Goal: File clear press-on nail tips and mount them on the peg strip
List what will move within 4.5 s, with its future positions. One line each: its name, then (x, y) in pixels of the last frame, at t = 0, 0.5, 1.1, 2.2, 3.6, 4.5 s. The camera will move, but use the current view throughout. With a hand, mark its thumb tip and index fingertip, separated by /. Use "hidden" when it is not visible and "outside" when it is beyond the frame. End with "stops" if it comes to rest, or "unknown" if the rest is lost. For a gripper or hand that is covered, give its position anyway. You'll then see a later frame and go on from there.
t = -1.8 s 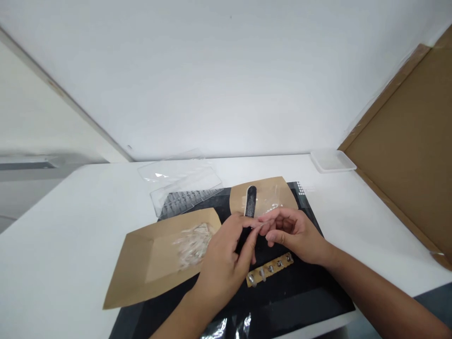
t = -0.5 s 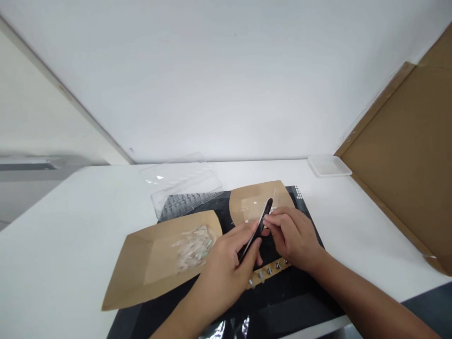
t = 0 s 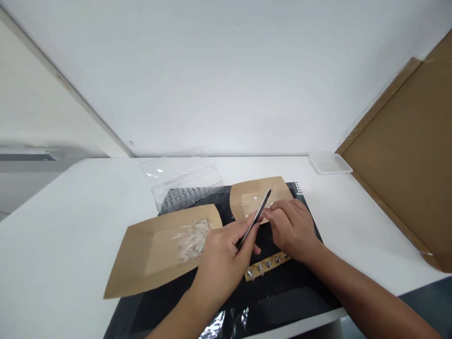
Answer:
black curved nail file: (253, 224) (252, 224) (260, 226) (250, 216) (247, 214) (251, 212)
clear press-on nail tip: (263, 213) (262, 213) (271, 216) (258, 207) (251, 207) (255, 209)
left hand: (259, 226)/(266, 225) (258, 223)/(268, 222) (267, 231)/(278, 217) (255, 219)/(262, 219) (247, 221)/(252, 235) (249, 219)/(255, 233)
right hand: (269, 212)/(270, 223) (266, 213)/(268, 220) (277, 217)/(276, 223) (261, 207)/(264, 215) (256, 209)/(260, 220) (261, 207)/(263, 215)

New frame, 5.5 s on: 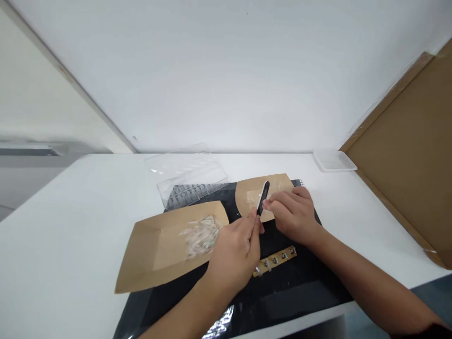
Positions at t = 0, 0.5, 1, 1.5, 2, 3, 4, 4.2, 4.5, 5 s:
black curved nail file: (259, 210) (261, 208) (258, 208) (258, 206) (207, 220) (192, 239) stops
clear press-on nail tip: (263, 203) (266, 197) (263, 200) (263, 206) (270, 219) (270, 230) (277, 242) (278, 256) (277, 258) (277, 259)
left hand: (259, 220)/(264, 233) (258, 220)/(263, 233) (257, 218)/(262, 230) (256, 216)/(260, 225) (205, 227)/(208, 215) (268, 230)/(260, 224) (272, 234)/(266, 234) (256, 222)/(262, 219) (250, 217)/(261, 211) (243, 220)/(239, 189)
right hand: (270, 203)/(273, 214) (271, 200)/(273, 210) (270, 202)/(272, 213) (270, 206)/(272, 214) (272, 218)/(276, 220) (275, 234)/(280, 237) (274, 261)/(281, 239) (275, 278)/(277, 250) (277, 281)/(278, 255) (275, 280)/(278, 256)

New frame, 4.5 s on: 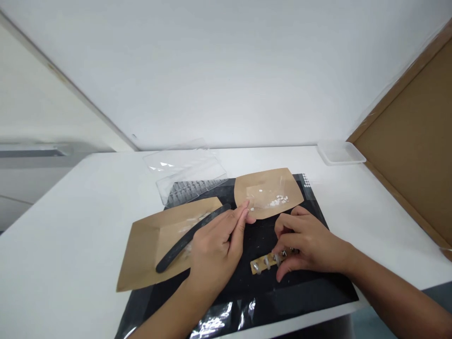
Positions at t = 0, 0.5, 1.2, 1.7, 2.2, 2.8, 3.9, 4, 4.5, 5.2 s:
left hand: (244, 215)/(257, 209) (238, 218)/(233, 186) (248, 223)/(226, 188) (247, 224)/(226, 192) (245, 221)/(245, 229) (242, 221)/(241, 232) (247, 220)/(249, 212) (248, 220)/(250, 214) (238, 220)/(250, 205) (236, 208)/(240, 209)
right hand: (274, 280)/(276, 253) (272, 278)/(277, 253) (274, 287)/(271, 249) (276, 273)/(282, 263) (275, 261)/(288, 268) (275, 260)/(289, 268) (275, 280)/(276, 261) (281, 289)/(280, 268) (306, 219)/(290, 204) (289, 214)/(279, 219)

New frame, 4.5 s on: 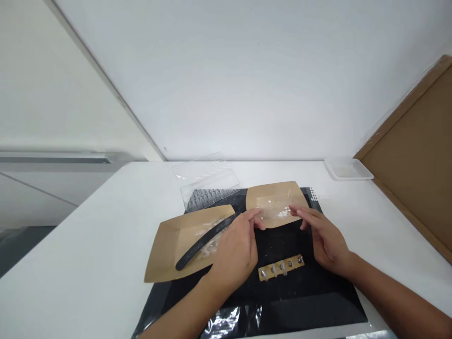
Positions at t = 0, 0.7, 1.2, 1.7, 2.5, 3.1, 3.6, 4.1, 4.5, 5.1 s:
black curved nail file: (206, 238) (206, 238) (206, 238) (206, 238) (206, 238) (206, 238) (229, 222) (225, 221) (230, 200) (270, 219)
clear press-on nail tip: hidden hidden hidden hidden (273, 214) (271, 217) (284, 207) (290, 200) (286, 205) (284, 209)
left hand: (251, 225)/(262, 212) (249, 214)/(253, 216) (226, 229)/(230, 226) (219, 242)/(219, 245) (274, 210)/(268, 209) (269, 214)/(269, 217) (227, 210)/(222, 213) (228, 223)/(223, 223) (238, 205)/(232, 196) (274, 224)/(282, 216)
right hand: (312, 229)/(298, 213) (296, 224)/(287, 228) (315, 213)/(310, 194) (307, 220)/(309, 198) (289, 229)/(290, 211) (275, 222)/(269, 220) (289, 209)/(284, 210) (294, 200)/(290, 206) (289, 207)/(286, 207) (290, 212)/(287, 217)

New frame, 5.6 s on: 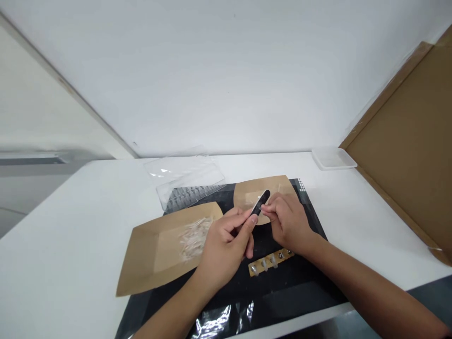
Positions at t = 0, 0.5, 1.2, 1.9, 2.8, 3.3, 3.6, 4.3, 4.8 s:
clear press-on nail tip: (261, 207) (263, 199) (264, 200) (264, 210) (275, 194) (265, 210) (261, 216) (265, 211) (265, 207)
left hand: (259, 216)/(259, 244) (258, 219)/(258, 249) (256, 219)/(256, 251) (255, 219)/(252, 255) (257, 220)/(265, 225) (259, 222)/(259, 207) (259, 221)/(259, 207) (259, 221)/(266, 217) (260, 220)/(269, 217)
right hand: (267, 204)/(269, 213) (268, 201)/(272, 213) (267, 202)/(272, 214) (268, 207)/(270, 219) (275, 199)/(277, 197) (268, 212)/(269, 213) (267, 217)/(267, 220) (272, 215)/(268, 216) (271, 213)/(268, 212)

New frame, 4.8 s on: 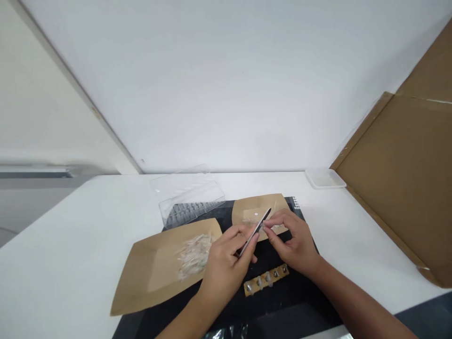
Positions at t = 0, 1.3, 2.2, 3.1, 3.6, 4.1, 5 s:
black curved nail file: (254, 234) (254, 232) (255, 231) (255, 231) (206, 217) (200, 232) (187, 267)
clear press-on nail tip: (263, 223) (261, 221) (258, 233) (262, 228) (270, 223) (270, 236) (272, 251)
left hand: (257, 235)/(266, 233) (256, 236)/(254, 271) (255, 238)/(253, 271) (254, 234)/(258, 251) (209, 225)/(206, 203) (223, 232)/(225, 233) (275, 253)/(272, 260)
right hand: (268, 229)/(265, 228) (265, 222)/(268, 232) (265, 225)/(268, 235) (266, 228)/(269, 235) (274, 222)/(276, 223) (270, 235)/(280, 233) (262, 269)/(276, 249)

